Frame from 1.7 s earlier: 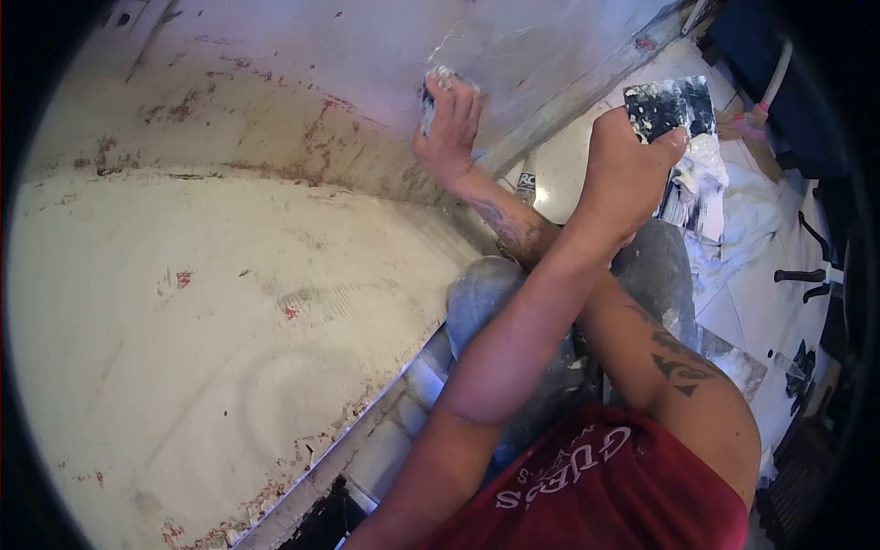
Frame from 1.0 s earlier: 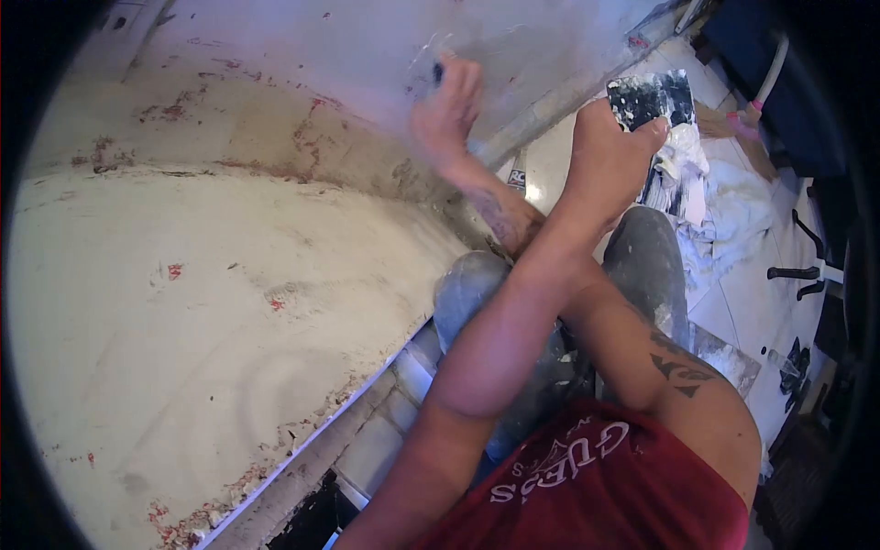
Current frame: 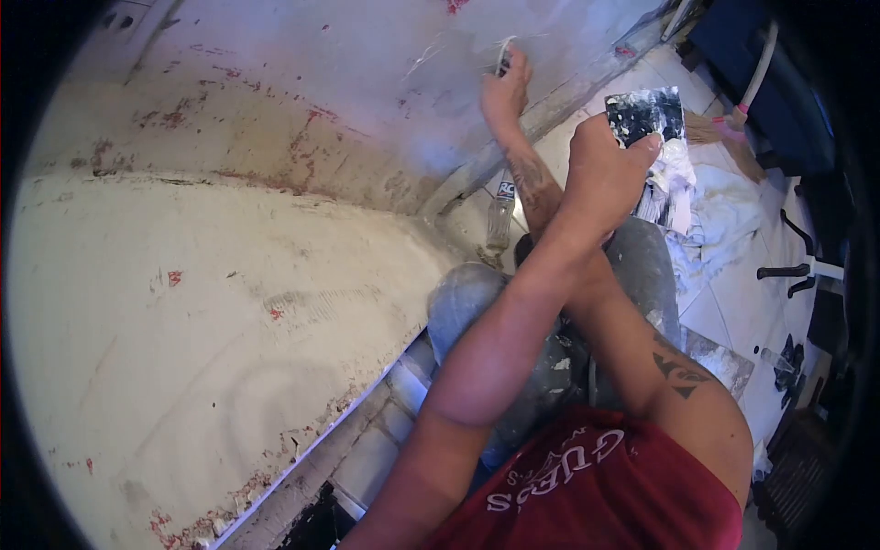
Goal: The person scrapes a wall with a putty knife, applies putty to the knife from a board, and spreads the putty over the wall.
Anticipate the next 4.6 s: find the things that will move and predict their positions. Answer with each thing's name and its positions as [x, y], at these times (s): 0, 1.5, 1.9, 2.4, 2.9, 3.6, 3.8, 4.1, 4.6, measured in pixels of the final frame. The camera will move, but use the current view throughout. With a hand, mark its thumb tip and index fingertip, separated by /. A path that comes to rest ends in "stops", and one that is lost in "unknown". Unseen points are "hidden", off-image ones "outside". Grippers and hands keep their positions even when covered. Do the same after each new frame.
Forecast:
flat metal putty knife: [506, 58] [466, 164] [735, 323] [682, 321] [641, 319] [656, 261] [504, 171] [459, 96] [472, 101]
shiny metal putty board: [655, 157] [665, 161] [579, 314] [587, 448] [572, 327] [542, 367] [535, 339] [522, 334] [512, 340]
left hand: [655, 145]/[650, 137] [663, 150]/[661, 134] [563, 322]/[558, 285] [565, 449]/[568, 435] [567, 330]/[564, 314] [523, 369]/[521, 345] [518, 343]/[513, 317] [504, 344]/[487, 313] [493, 358]/[480, 323]
right hand: [489, 74]/[511, 48] [477, 179]/[467, 135] [728, 371]/[782, 268] [648, 343]/[609, 334] [648, 349]/[616, 337] [678, 291]/[664, 222] [512, 183]/[510, 138] [442, 127]/[460, 95] [464, 122]/[481, 94]

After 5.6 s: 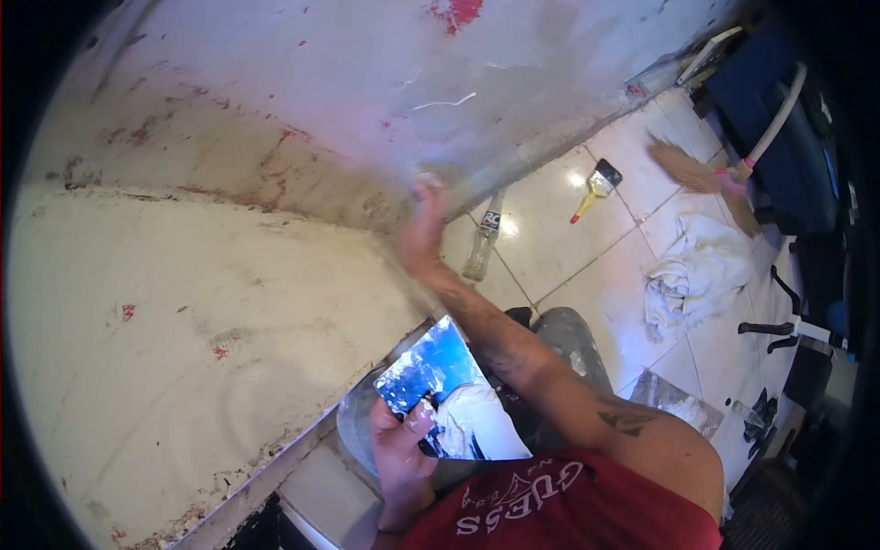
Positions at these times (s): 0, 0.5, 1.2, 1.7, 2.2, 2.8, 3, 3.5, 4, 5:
flat metal putty knife: [421, 190] [426, 142] [423, 147] [488, 108] [473, 158] [447, 128] [400, 156] [488, 101] [467, 152] [556, 322]
left hand: [426, 412]/[418, 373] [425, 408]/[417, 371] [425, 408]/[416, 370] [425, 409]/[415, 369] [419, 413]/[411, 373] [420, 415]/[413, 374] [420, 415]/[411, 374] [422, 412]/[415, 373] [416, 415]/[409, 377] [415, 420]/[409, 391]
right hand: [414, 209]/[421, 176] [414, 161]/[429, 128] [404, 172]/[421, 137] [475, 126]/[496, 100] [467, 177]/[485, 145] [433, 140]/[456, 113] [387, 184]/[403, 145] [469, 118]/[495, 92] [455, 175]/[478, 140] [570, 370]/[585, 252]

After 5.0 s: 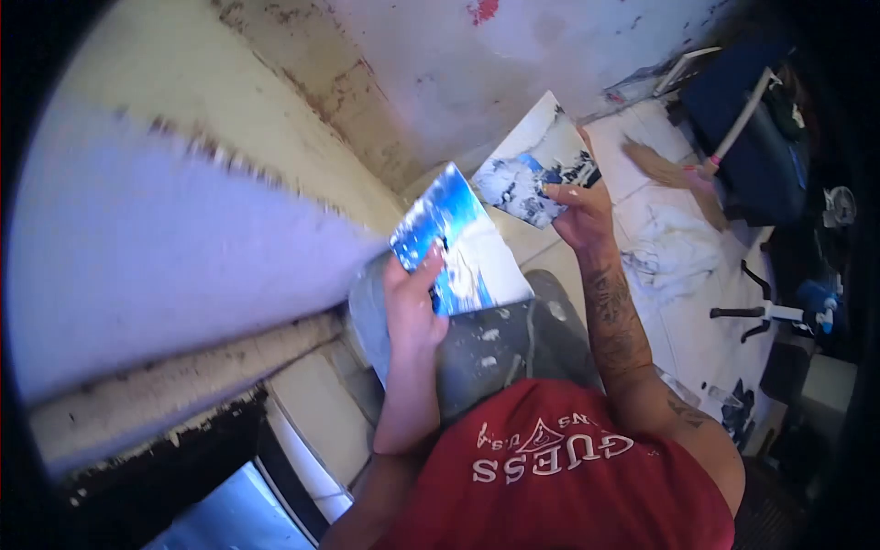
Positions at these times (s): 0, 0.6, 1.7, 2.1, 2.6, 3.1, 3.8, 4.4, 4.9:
flat metal putty knife: [540, 165] [554, 258] [488, 77] [463, 123] [443, 102] [512, 72] [545, 93] [415, 111] [538, 92]
shiny metal putty board: [458, 245] [445, 249] [451, 237] [435, 262] [435, 258] [437, 254] [432, 261] [436, 238] [433, 242]
left hand: [436, 252]/[432, 229] [430, 249]/[429, 235] [436, 248]/[417, 227] [417, 265]/[387, 252] [415, 260]/[394, 251] [419, 251]/[397, 246] [419, 259]/[390, 251] [423, 242]/[404, 231] [423, 249]/[399, 232]
right hand: [554, 193]/[554, 127] [568, 273]/[539, 247] [480, 94]/[480, 68] [456, 136]/[459, 112] [428, 114]/[436, 91] [503, 83]/[515, 59] [535, 98]/[554, 79] [407, 137]/[416, 98] [529, 99]/[544, 81]

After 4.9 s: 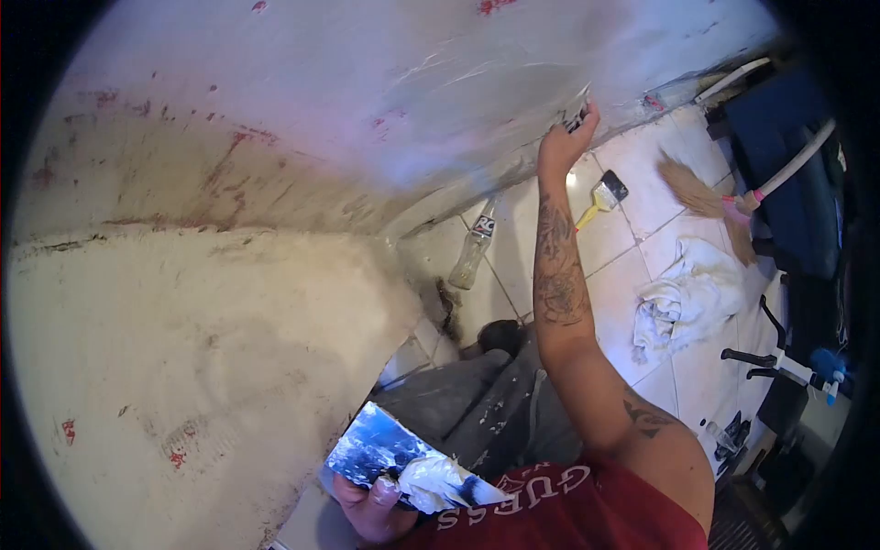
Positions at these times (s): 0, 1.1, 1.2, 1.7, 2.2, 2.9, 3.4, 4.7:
flat metal putty knife: [576, 114] [537, 463] [530, 384] [488, 82] [465, 269] [577, 507] [597, 364] [331, 186]
shiny metal putty board: [401, 465] [429, 511] [435, 500] [452, 459] [456, 452] [451, 478] [439, 477] [458, 464]
left hand: [386, 498]/[356, 432] [401, 515]/[391, 492] [406, 508]/[400, 478] [423, 466]/[420, 432] [427, 462]/[422, 431] [443, 479]/[439, 468] [421, 484]/[412, 456] [434, 475]/[429, 441]
right hand: [562, 124]/[587, 99] [547, 463]/[503, 475] [549, 386]/[512, 371] [471, 112]/[492, 59] [477, 320]/[488, 238] [594, 509]/[561, 516] [612, 386]/[594, 353] [343, 227]/[333, 169]

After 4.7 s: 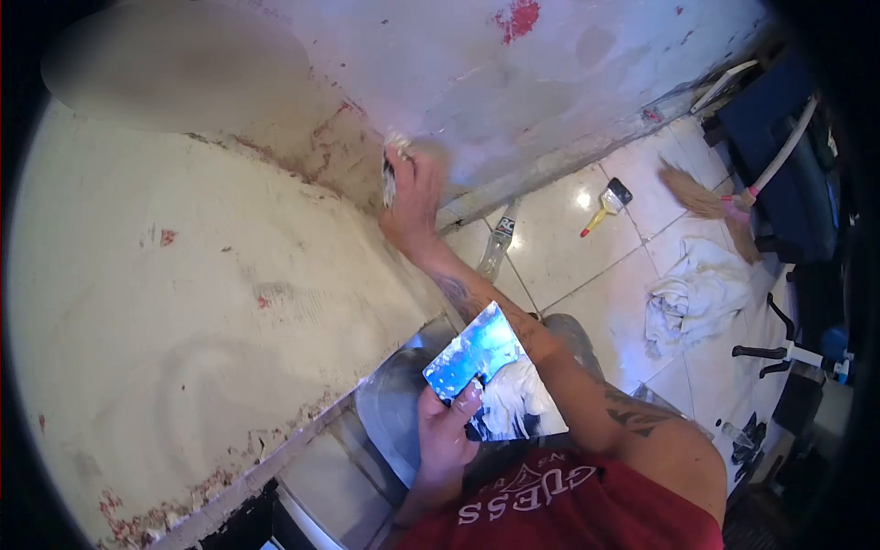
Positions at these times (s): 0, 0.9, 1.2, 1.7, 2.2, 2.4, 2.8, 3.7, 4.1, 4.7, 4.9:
flat metal putty knife: [393, 162] [609, 369] [578, 397] [532, 87] [532, 122] [504, 89] [447, 181] [485, 91] [457, 139] [426, 195] [573, 155]
shiny metal putty board: [495, 379] [490, 384] [488, 368] [496, 356] stops
left hand: [474, 390]/[469, 360] [478, 382]/[478, 367] [480, 373]/[474, 353] [483, 365]/[477, 344] [479, 368]/[472, 347] stops
right hand: [399, 197]/[397, 148] [624, 390]/[587, 366] [597, 427]/[545, 419] [524, 117]/[520, 78] [512, 142]/[519, 112] [487, 112]/[483, 80] [427, 201]/[433, 172] [473, 116]/[488, 71] [495, 152]/[510, 114] [422, 225]/[426, 182] [560, 154]/[585, 137]

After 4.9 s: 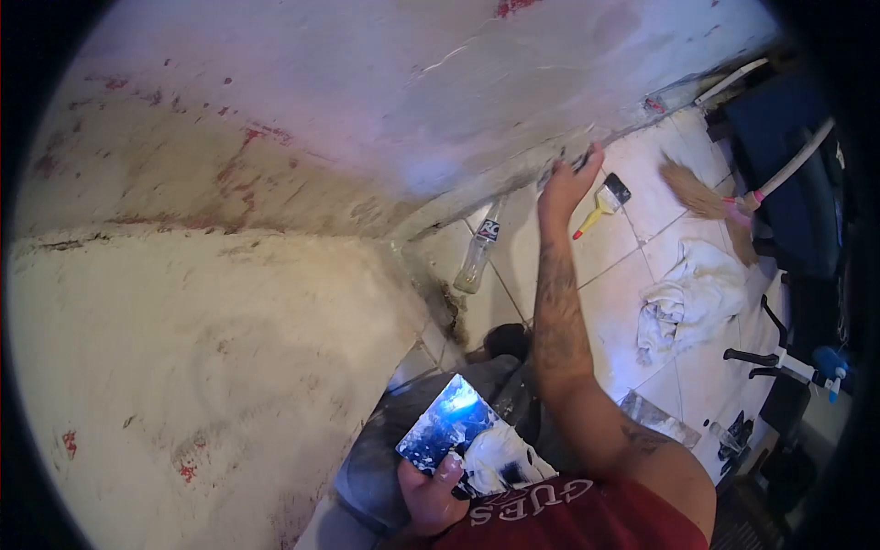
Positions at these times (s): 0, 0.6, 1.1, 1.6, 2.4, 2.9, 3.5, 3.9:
flat metal putty knife: [575, 159] [421, 138] [572, 146] [432, 139] [378, 216] [434, 151] [546, 120] [346, 219]
right hand: [559, 158]/[591, 137] [394, 167]/[434, 113] [557, 147]/[583, 127] [408, 174]/[435, 109] [370, 242]/[370, 203] [416, 167]/[450, 127] [525, 130]/[554, 112] [346, 244]/[361, 180]

